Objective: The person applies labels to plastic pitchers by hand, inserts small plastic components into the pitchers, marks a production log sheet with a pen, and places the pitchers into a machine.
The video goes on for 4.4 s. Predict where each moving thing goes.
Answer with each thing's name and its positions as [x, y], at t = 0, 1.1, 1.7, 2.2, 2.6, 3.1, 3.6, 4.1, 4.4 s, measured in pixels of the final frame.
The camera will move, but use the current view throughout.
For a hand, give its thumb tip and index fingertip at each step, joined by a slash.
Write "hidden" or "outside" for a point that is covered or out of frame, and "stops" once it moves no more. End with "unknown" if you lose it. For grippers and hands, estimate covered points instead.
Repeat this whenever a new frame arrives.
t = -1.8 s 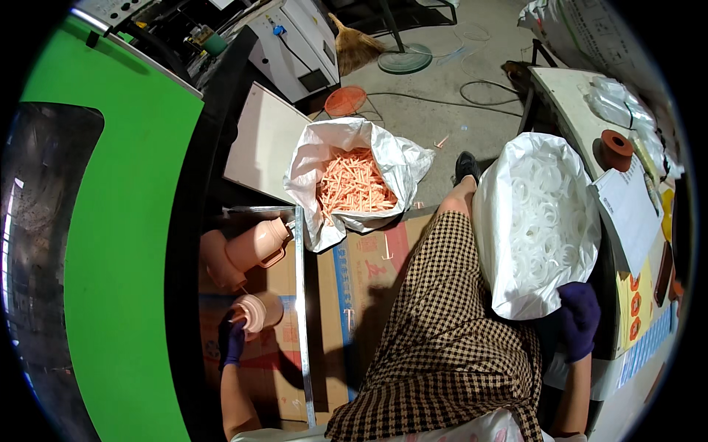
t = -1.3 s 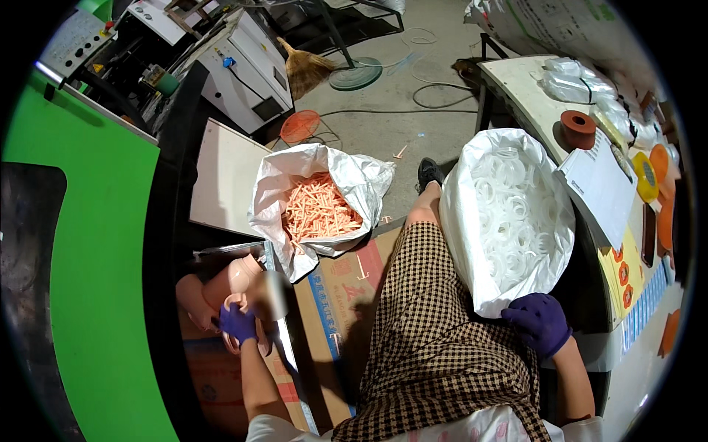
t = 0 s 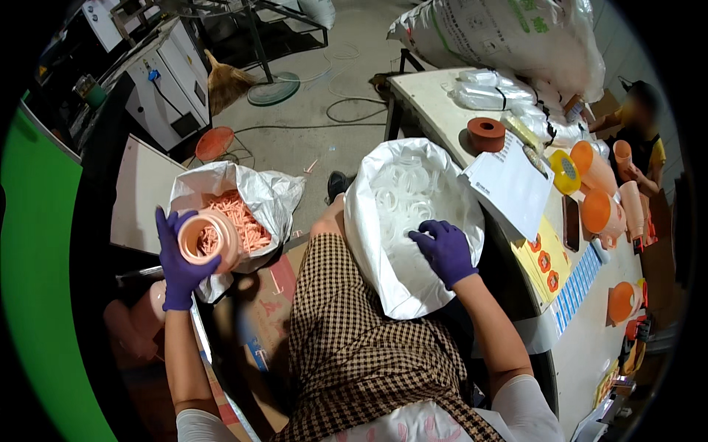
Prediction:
peach plastic pitcher: [211, 240] [291, 308] [280, 293] [410, 266] [398, 269] [411, 279] [418, 289] [400, 273] [410, 278]
small blue barcode label: hidden hidden hidden hidden hidden [427, 240] [450, 244] [414, 322] hidden
left hand: [222, 256]/[163, 208] [317, 328]/[301, 278] [332, 331]/[327, 294] [400, 348]/[427, 348] [399, 347]/[423, 349] [409, 349]/[441, 351] [364, 348]/[381, 347] [402, 199]/[406, 203] [414, 229]/[417, 223]
right hand: [418, 249]/[410, 239] [328, 327]/[322, 319] [312, 334]/[305, 329] [548, 316]/[560, 309] [547, 322]/[555, 322] [433, 237]/[438, 234] [456, 228]/[463, 212] [503, 304]/[504, 295] [549, 274]/[556, 270]

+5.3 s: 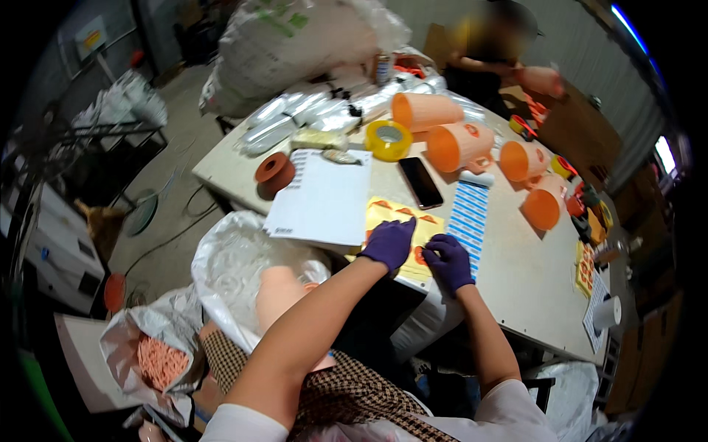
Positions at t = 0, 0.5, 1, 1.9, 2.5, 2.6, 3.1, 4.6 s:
peach plastic pitcher: [285, 307] [285, 307] [285, 307] [292, 326] [287, 325] [287, 325] [287, 325] [262, 380]
craft knife with wrapped handle: [341, 157] [341, 157] [341, 157] [338, 160] [310, 231] [310, 234] [305, 232] hidden
orange flower sticker: [423, 255] [315, 320] [293, 323] [287, 326] [284, 326] [284, 326] [284, 326] hidden
left hand: [403, 242]/[410, 220] [233, 250]/[228, 199] [235, 350]/[224, 312] [269, 286]/[263, 263] [277, 227]/[288, 192] [277, 229]/[289, 192] [273, 233]/[290, 193] [241, 322]/[246, 299]
right hand: [425, 254]/[428, 248] [314, 304]/[313, 302] [286, 321]/[287, 311] [333, 148]/[345, 146] [334, 235]/[310, 228] [328, 236]/[309, 230] [314, 237]/[303, 233] [304, 354]/[267, 373]

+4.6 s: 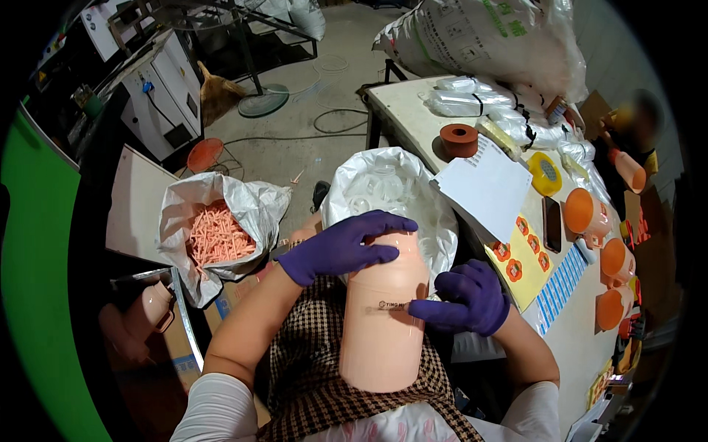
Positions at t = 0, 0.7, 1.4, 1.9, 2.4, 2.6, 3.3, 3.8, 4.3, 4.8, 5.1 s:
peach plastic pitcher: [385, 312] [392, 305] [383, 303] [372, 292] [601, 177] [588, 184] hidden hidden hidden hidden hidden
orange flower sticker: hidden hidden [407, 312] [381, 288] hidden hidden hidden hidden hidden hidden hidden
clear brand logo label: [393, 306] [402, 291] [362, 288] hidden hidden hidden hidden hidden hidden hidden hidden
peach T-shaped plastic sprue: hidden hidden hidden hidden hidden hidden [257, 362] [263, 295] [268, 320] hidden hidden
peach T-shaped plastic sprue: hidden hidden hidden hidden hidden hidden [262, 288] [262, 288] [266, 316] hidden hidden
left hand: [399, 247]/[410, 230] [406, 261]/[419, 244] [371, 260]/[377, 237] [314, 233]/[320, 229] [353, 267]/[352, 254] [310, 295]/[314, 284] [266, 371]/[257, 373] [268, 304]/[263, 303] [275, 319]/[274, 319] [189, 247]/[190, 240] [174, 288]/[169, 282]
right hand: [435, 307]/[408, 308] [437, 299]/[417, 295] [507, 234]/[511, 206] [404, 331]/[408, 300] [584, 220]/[588, 210] [590, 216]/[596, 203] [408, 295]/[396, 291] [351, 328]/[338, 326] [346, 327]/[334, 324] stops

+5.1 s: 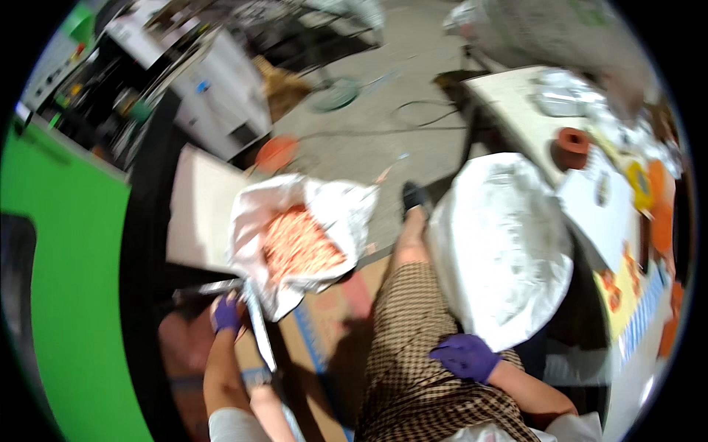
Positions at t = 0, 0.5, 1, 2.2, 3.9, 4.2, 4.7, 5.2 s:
peach plastic pitcher: [216, 320] [209, 341] [235, 356] [392, 368] [410, 333] [429, 336] [427, 343] [420, 341]
left hand: [253, 296]/[247, 288] [239, 316]/[228, 317] [259, 356]/[246, 352] [418, 347]/[402, 333] [411, 355]/[399, 313] [420, 362]/[392, 311] [437, 346]/[426, 308] [441, 351]/[435, 315]
right hand: [449, 360]/[437, 354] [442, 357]/[431, 350] [437, 365]/[427, 354] [409, 364]/[399, 352] [398, 359]/[396, 356] [410, 353]/[404, 334] [461, 368]/[459, 354] [425, 357]/[423, 349]

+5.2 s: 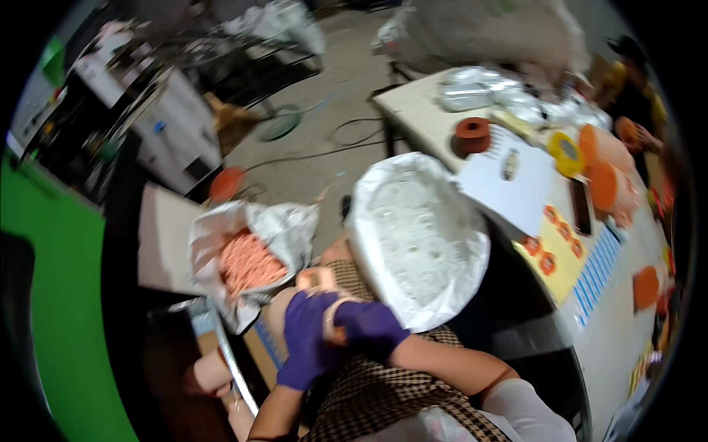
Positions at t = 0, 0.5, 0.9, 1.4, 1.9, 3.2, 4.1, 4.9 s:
peach plastic pitcher: [308, 312] [314, 314] [336, 275] [408, 286] [411, 285] [378, 287] [438, 304] [438, 304]
small blue barcode label: hidden hidden hidden hidden hidden [436, 247] [456, 340] [456, 340]
left hand: [352, 330]/[334, 298] [343, 354]/[345, 298] [353, 331]/[337, 280] [396, 349]/[409, 355] [402, 349]/[418, 352] [326, 309]/[324, 285] [399, 228]/[415, 209] [530, 243]/[545, 224]
right hand: [336, 336]/[333, 329] [319, 340]/[317, 336] [425, 354]/[420, 334] [568, 326]/[580, 316] [573, 314]/[578, 313] [453, 248]/[455, 230] [540, 253]/[547, 247] [545, 264]/[550, 259]

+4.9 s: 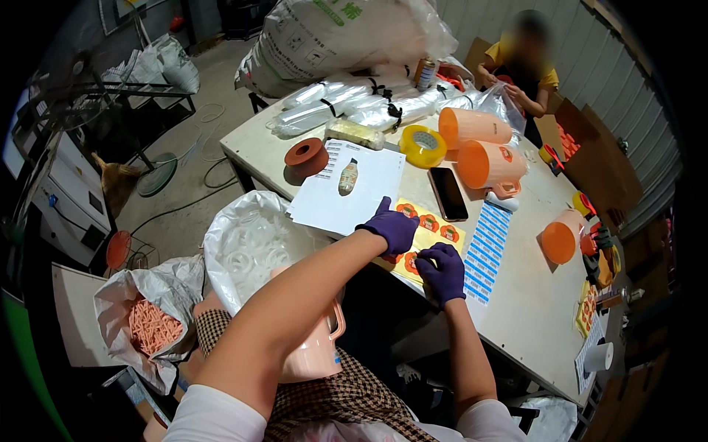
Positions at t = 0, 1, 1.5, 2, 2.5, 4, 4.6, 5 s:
peach plastic pitcher: [310, 337] [310, 337] [315, 330] [288, 320] [281, 316] stops
craft knife with wrapped handle: [348, 177] [348, 177] [348, 177] [346, 175] [355, 170] [347, 176] [332, 191] [334, 191]
red-brown tape roll: [306, 157] [306, 157] [306, 157] [306, 157] [307, 157] [285, 180] stops
orange flower sticker: [413, 263] [298, 330] [321, 327] [313, 312] [293, 303] stops
left hand: [394, 247]/[412, 222] [237, 337]/[229, 298] [292, 283]/[292, 270] [264, 264]/[255, 264] [314, 173]/[303, 161] [327, 231]/[329, 206] [331, 233]/[328, 214] [332, 234]/[330, 214]
right hand: [419, 262]/[423, 256] [297, 320]/[302, 317] [330, 315]/[328, 293] [337, 194]/[336, 174] [337, 196]/[342, 174] [353, 188]/[353, 169] [330, 192]/[329, 187] [332, 191]/[330, 186]

